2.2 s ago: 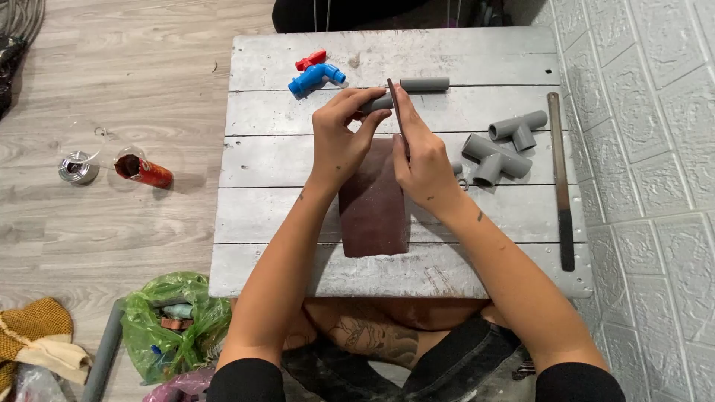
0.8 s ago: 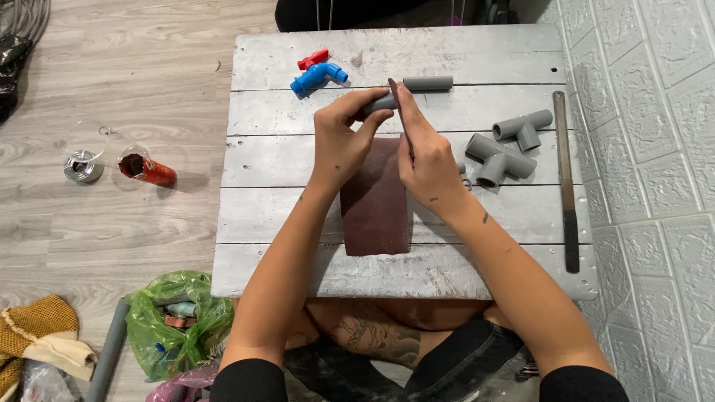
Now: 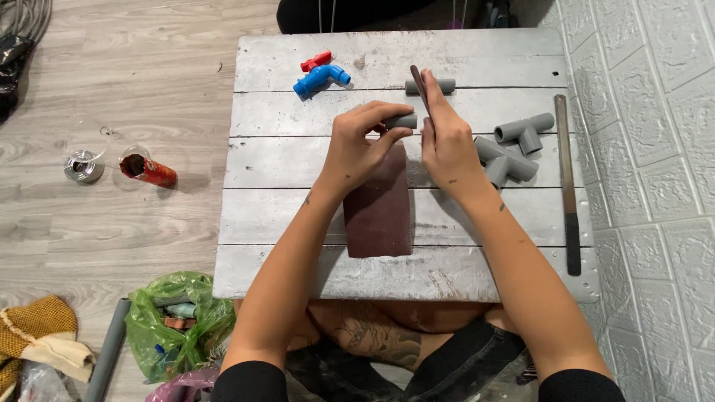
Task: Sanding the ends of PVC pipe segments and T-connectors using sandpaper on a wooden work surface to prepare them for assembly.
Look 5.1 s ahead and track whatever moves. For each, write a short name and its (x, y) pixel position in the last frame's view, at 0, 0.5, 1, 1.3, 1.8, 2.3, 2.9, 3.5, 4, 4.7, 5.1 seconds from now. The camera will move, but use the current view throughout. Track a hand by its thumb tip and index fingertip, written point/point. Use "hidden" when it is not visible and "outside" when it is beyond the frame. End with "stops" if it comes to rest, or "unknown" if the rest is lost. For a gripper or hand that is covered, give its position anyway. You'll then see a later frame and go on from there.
short gray PVC pipe segment: (400, 122) (388, 106) (400, 118) (400, 121) (383, 117) (394, 112) (415, 126) (416, 127) (396, 163) (387, 180) (389, 178)
small folded brown sandpaper: (421, 93) (411, 116) (424, 108) (430, 116) (420, 124) (444, 128) hidden hidden (447, 127) stops
left hand: (410, 135)/(414, 109) (399, 118)/(396, 94) (411, 130)/(411, 107) (411, 134)/(411, 111) (395, 128)/(400, 108) (392, 140)/(399, 88) (392, 146)/(411, 94) (375, 153)/(381, 127) (370, 229)/(371, 134) (372, 233)/(373, 141) (377, 233)/(374, 140)
right hand: (430, 127)/(428, 71) (412, 143)/(411, 88) (428, 121)/(420, 94) (432, 123)/(428, 108) (426, 134)/(417, 111) (422, 126)/(412, 99) (416, 134)/(413, 118) (406, 140)/(412, 98) (393, 178)/(388, 155) (388, 184)/(379, 172) (388, 186)/(380, 171)

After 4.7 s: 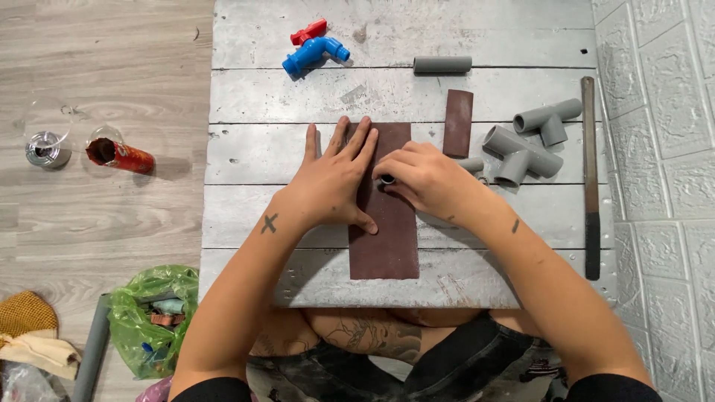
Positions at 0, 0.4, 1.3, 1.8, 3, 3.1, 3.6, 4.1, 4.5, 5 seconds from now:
short gray PVC pipe segment: (387, 180) (389, 178) (382, 179) (384, 182) (383, 195) (383, 196) (385, 181) (391, 177) (391, 180) (383, 192)
right hand: (389, 184)/(378, 172) (388, 186)/(379, 170) (384, 185)/(377, 168) (383, 191)/(378, 174) (384, 206)/(376, 190) (382, 206)/(377, 189) (385, 184)/(376, 172) (391, 182)/(385, 168) (390, 180)/(383, 171) (380, 191)/(377, 184)

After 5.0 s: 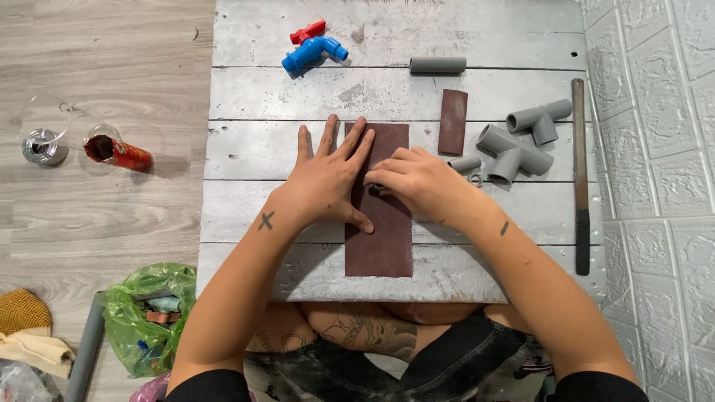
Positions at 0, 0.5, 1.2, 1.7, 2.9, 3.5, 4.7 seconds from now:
short gray PVC pipe segment: (378, 188) (373, 185) (373, 184) (385, 167) (381, 175) (390, 165) (393, 167)
large brown sandpaper sheet: (378, 200) (378, 198) (371, 193) (384, 172) (382, 165) stops
left hand: (370, 236)/(368, 133) (370, 234)/(367, 133) (362, 225)/(347, 126) (382, 203)/(355, 109) (372, 206)/(357, 114) stops
right hand: (375, 186)/(372, 179) (372, 183)/(367, 177) (370, 182)/(365, 174) (385, 173)/(380, 159) (373, 173)/(363, 158) (386, 165)/(376, 150) (388, 169)/(376, 153)

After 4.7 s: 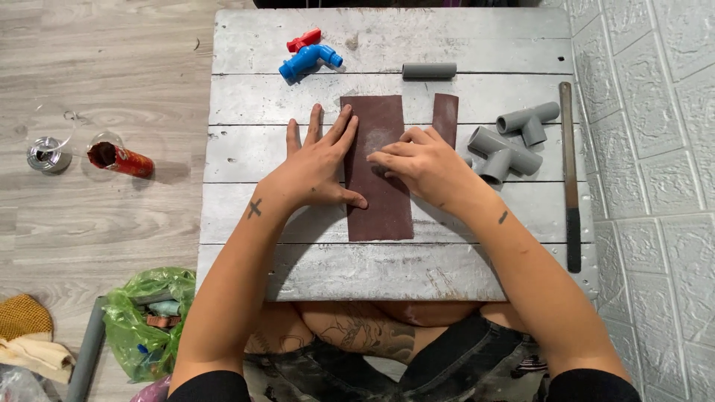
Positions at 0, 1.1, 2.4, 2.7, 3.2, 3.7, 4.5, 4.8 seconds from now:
short gray PVC pipe segment: (385, 170) (385, 158) (381, 170) (388, 157) (383, 166) (393, 150) (398, 196) (401, 211)
left hand: (369, 211)/(352, 121) (369, 210)/(353, 122) (369, 212)/(353, 122) (369, 212)/(353, 122) (369, 212)/(353, 123) (371, 212)/(360, 119) (405, 212)/(413, 182) (411, 227)/(417, 198)
right hand: (381, 171)/(370, 156) (380, 161)/(372, 141) (384, 180)/(367, 137) (388, 169)/(376, 127) (384, 176)/(367, 138) (387, 172)/(388, 136) (429, 176)/(398, 163) (433, 118)/(443, 116)

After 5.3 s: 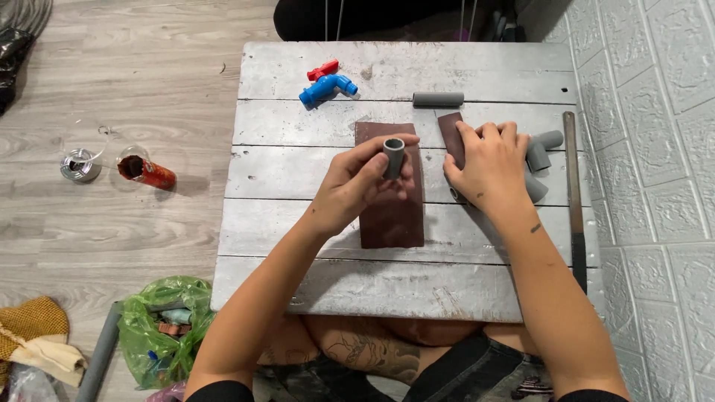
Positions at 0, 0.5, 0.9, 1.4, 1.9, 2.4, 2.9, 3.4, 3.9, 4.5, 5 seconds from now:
short gray PVC pipe segment: (393, 157) (400, 132) (410, 149) (407, 146) (407, 147) (401, 141) (403, 139) (408, 145) (405, 156) (409, 184) (404, 161)
small folded brown sandpaper: (452, 140) (434, 133) (444, 128) (427, 141) (426, 145) (420, 148) (421, 146) (423, 142) (445, 123) (432, 146) (442, 136)
left hand: (381, 154)/(410, 139) (390, 136)/(407, 108) (417, 160)/(412, 135) (411, 161)/(405, 137) (413, 161)/(413, 134) (408, 147)/(406, 127) (410, 145)/(407, 126) (415, 151)/(412, 131) (413, 169)/(408, 148) (415, 195)/(415, 171) (417, 172)/(417, 146)
right hand: (449, 157)/(461, 126) (439, 157)/(437, 108) (459, 146)/(449, 104) (432, 166)/(430, 117) (418, 176)/(428, 122) (418, 176)/(419, 123) (421, 170)/(418, 123) (424, 167)/(423, 116) (446, 155)/(459, 90) (434, 162)/(420, 107) (442, 156)/(439, 104)

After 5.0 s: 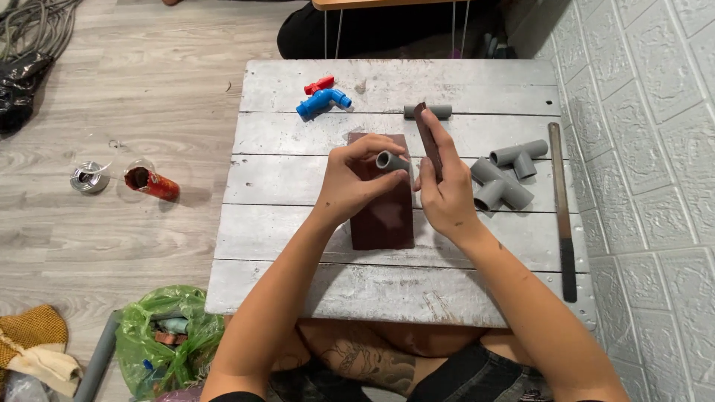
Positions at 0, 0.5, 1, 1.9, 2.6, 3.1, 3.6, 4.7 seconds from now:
short gray PVC pipe segment: (392, 163) (388, 145) (389, 143) (385, 145) (385, 143) (385, 144) (384, 148) (389, 160)
small folded brown sandpaper: (428, 140) (417, 141) (409, 152) (404, 160) (402, 161) (403, 164) (408, 137) (424, 162)
left hand: (405, 174)/(405, 149) (395, 150)/(390, 135) (391, 146)/(394, 131) (392, 151)/(392, 133) (392, 147)/(393, 129) (393, 148)/(393, 129) (382, 151)/(392, 137) (386, 144)/(392, 173)
right hand: (429, 159)/(424, 109) (423, 162)/(424, 111) (405, 175)/(410, 120) (403, 184)/(403, 130) (405, 188)/(403, 134) (402, 185)/(403, 131) (425, 169)/(416, 119) (426, 162)/(409, 144)

